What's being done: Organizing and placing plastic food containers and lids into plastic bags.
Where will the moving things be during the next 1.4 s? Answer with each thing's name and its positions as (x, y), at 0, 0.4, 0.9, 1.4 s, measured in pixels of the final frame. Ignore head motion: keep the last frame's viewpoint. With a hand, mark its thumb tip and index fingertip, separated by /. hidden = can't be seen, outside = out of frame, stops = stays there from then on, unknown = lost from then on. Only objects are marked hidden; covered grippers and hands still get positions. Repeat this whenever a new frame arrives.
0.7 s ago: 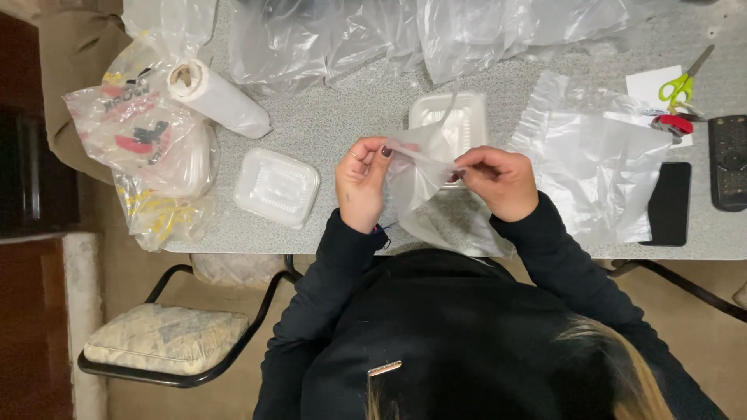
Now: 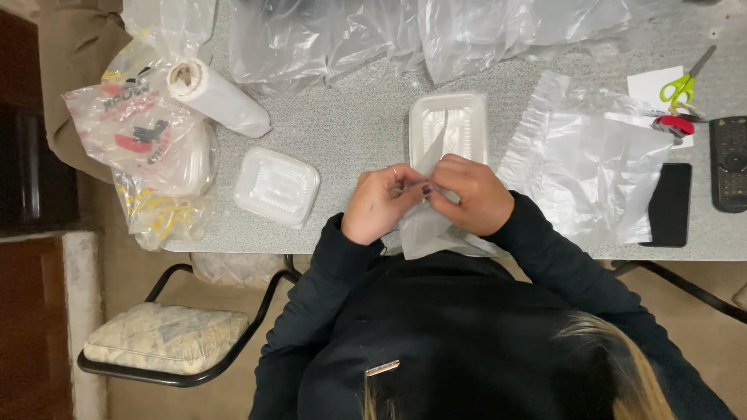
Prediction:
thin translucent plastic bag: (430, 198) (411, 151) (381, 170) (420, 137)
left hand: (420, 188)/(420, 182) (338, 154)/(345, 156) (450, 202)/(452, 192) (328, 169)/(330, 142)
right hand: (432, 194)/(440, 191) (481, 161)/(486, 173) (436, 190)/(429, 152) (515, 126)/(518, 110)

